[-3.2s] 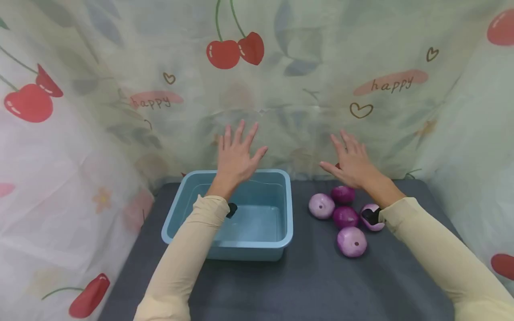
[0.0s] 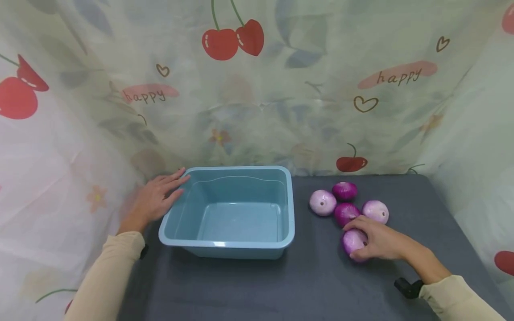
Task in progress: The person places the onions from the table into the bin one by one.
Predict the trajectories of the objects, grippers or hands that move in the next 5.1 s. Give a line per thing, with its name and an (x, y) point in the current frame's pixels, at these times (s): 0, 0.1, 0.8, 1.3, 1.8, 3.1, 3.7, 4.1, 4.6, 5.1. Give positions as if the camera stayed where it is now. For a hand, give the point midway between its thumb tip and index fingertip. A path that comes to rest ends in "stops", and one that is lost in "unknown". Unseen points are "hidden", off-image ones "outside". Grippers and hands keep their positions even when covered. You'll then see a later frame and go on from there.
light purple onion: (356, 243) (357, 242) (350, 210) (335, 190) (316, 179) (221, 182) (204, 190) (210, 198) (209, 203) (217, 209)
right hand: (344, 240) (344, 237) (338, 206) (324, 188) (306, 177) (216, 179) (199, 187) (205, 195) stops

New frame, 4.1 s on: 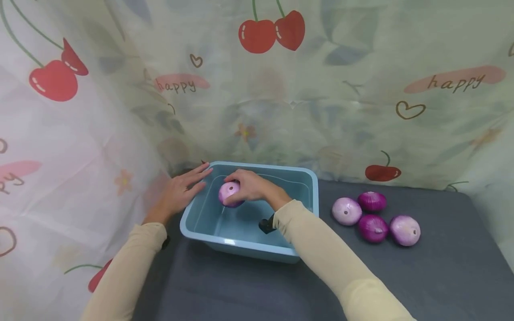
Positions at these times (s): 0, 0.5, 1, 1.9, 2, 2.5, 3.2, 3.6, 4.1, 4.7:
light purple onion: (231, 193) (230, 199) (237, 206) stops
right hand: (226, 190) (225, 194) (225, 193) (248, 171) (257, 169) (317, 176) (360, 200) (366, 216) (362, 224) (358, 227)

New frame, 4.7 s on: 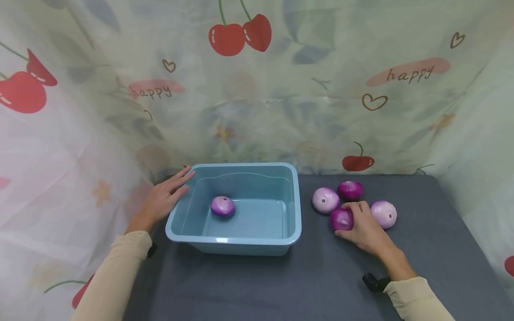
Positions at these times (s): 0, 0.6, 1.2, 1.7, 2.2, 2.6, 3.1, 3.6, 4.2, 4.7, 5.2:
dark purple onion: (343, 220) (345, 203) (312, 181) (269, 168) (229, 169) (208, 182) (201, 196) (212, 204) (211, 213) (214, 232) (214, 232)
right hand: (337, 217) (339, 199) (308, 176) (266, 166) (227, 165) (205, 179) (198, 193) (206, 201) (206, 208) (207, 207) (206, 189)

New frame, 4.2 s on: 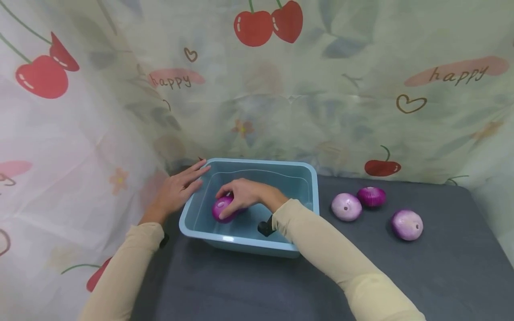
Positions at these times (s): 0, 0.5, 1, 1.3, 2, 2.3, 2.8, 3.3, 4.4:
dark purple onion: (225, 210) (226, 228) stops
right hand: (221, 205) (222, 203) (221, 186) (234, 173) (311, 164) (333, 177) (338, 197) (336, 205) (341, 195)

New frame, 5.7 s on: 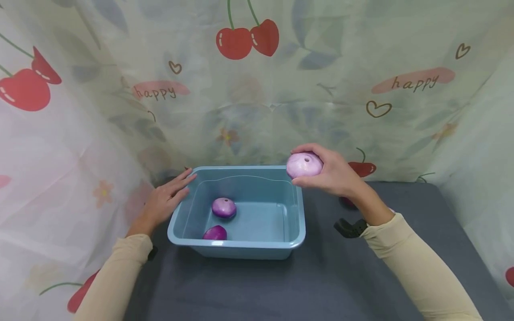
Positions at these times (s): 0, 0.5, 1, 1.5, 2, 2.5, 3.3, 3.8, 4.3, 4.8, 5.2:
pale purple onion: (304, 167) (267, 155) (232, 168) (222, 182) (228, 195) (232, 201) (241, 217) stops
right hand: (293, 168) (257, 157) (224, 171) (215, 183) (222, 196) (226, 202) (221, 195) (232, 183) (281, 166) (324, 169) (360, 185)

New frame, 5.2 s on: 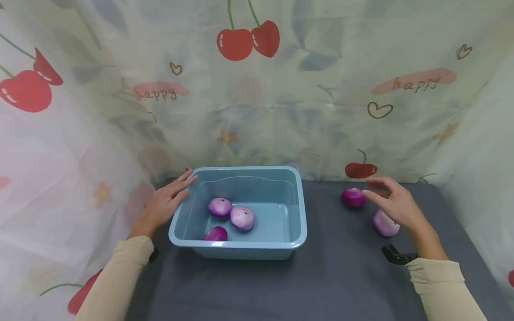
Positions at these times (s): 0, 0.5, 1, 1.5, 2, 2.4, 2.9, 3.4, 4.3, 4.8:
pale purple onion: (385, 222) (385, 222) (385, 221) (384, 218) (368, 199) (343, 185) (298, 168) (253, 175) (224, 203) (230, 209)
right hand: (361, 186) (378, 205) (373, 210) (375, 206) (357, 190) (332, 179) (287, 166) (244, 175) (217, 202) (222, 208)

